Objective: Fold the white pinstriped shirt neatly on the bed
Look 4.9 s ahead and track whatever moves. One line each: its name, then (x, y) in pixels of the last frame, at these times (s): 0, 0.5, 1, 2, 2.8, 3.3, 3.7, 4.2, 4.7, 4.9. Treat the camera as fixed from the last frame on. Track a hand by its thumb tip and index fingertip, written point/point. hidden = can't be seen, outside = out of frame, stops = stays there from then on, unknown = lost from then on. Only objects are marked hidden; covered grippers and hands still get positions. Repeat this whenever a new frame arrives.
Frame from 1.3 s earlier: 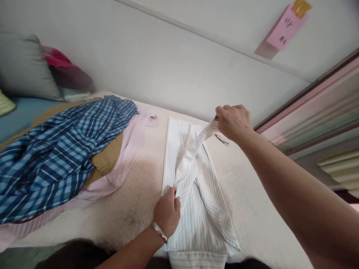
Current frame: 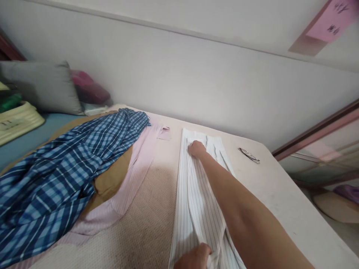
white pinstriped shirt: (201, 202) (198, 199) (196, 202) (216, 217) (223, 219) (219, 220) (219, 213) (216, 213) (219, 210) (214, 208)
right hand: (190, 145)/(194, 146) (191, 142)/(192, 142) (182, 146)/(186, 142) (254, 257)/(248, 259) (277, 252)/(272, 257) (263, 248)/(261, 257) outside outside outside outside

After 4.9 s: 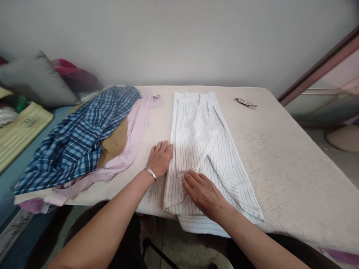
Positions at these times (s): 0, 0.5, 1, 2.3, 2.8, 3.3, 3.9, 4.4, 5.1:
white pinstriped shirt: (202, 149) (203, 149) (204, 149) (201, 138) (201, 138) (210, 144) (210, 144) (213, 151) (210, 149)
left hand: (171, 154)/(173, 145) (171, 155)/(174, 145) (173, 156)/(175, 147) (177, 104)/(174, 103) (175, 99)/(173, 97) (187, 106)/(182, 100) (213, 163)/(223, 160) (214, 166)/(224, 164) (211, 169)/(224, 164)

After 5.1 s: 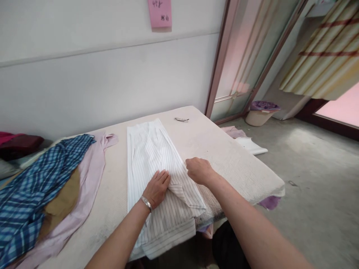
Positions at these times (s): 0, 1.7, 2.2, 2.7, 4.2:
white pinstriped shirt: (156, 169) (157, 160) (166, 162) (166, 162) (164, 165)
left hand: (163, 185)/(172, 176) (152, 140)/(149, 135) (154, 141)/(153, 136) (151, 136)/(152, 133) (135, 140)/(138, 138)

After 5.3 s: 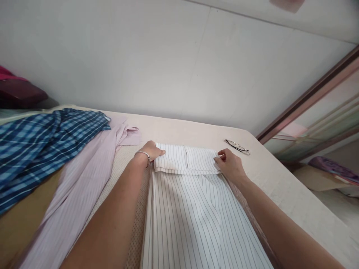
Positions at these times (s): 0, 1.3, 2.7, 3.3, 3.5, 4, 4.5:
white pinstriped shirt: (194, 209) (186, 224) (186, 224) (186, 224) (188, 235) outside outside
left hand: (165, 153)/(158, 149) (189, 165)/(189, 154) unknown
right hand: (217, 158)/(218, 156) (236, 212)/(227, 184) unknown

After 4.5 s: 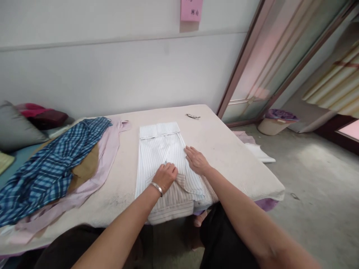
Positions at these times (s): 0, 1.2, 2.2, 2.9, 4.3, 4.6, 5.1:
white pinstriped shirt: (165, 161) (165, 161) (158, 203) (162, 163) stops
left hand: (171, 172)/(175, 173) (129, 219)/(145, 196) (107, 248)/(120, 246) (143, 147)/(140, 150) (161, 165)/(161, 157) (139, 146)/(136, 146) (142, 146)/(141, 144)
right hand: (188, 156)/(185, 149) (208, 198)/(192, 186) (208, 221)/(200, 224) (179, 144)/(181, 147) (168, 149)/(174, 142) stops

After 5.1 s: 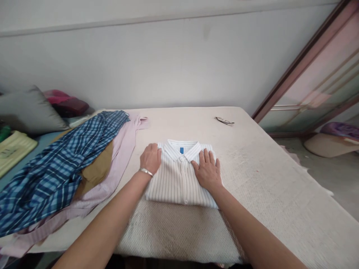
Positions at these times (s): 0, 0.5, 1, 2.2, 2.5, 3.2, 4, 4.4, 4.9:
white pinstriped shirt: (182, 174) (183, 173) (183, 173) (186, 175) (188, 175) (184, 174) (203, 176) (271, 191) (270, 194)
left hand: (161, 151)/(160, 148) (174, 170)/(168, 157) (169, 182)/(167, 168) (171, 192)/(170, 176) (171, 192)/(170, 176) (153, 176)/(153, 167) (187, 171)/(186, 171) (249, 183)/(243, 180) (247, 183)/(237, 182)
right hand: (194, 161)/(201, 151) (194, 165)/(202, 157) (198, 179)/(205, 165) (214, 147)/(212, 151) (211, 148)/(214, 146) (215, 176)/(219, 174) (242, 166)/(242, 165) (323, 190)/(324, 190) (320, 188)/(332, 192)

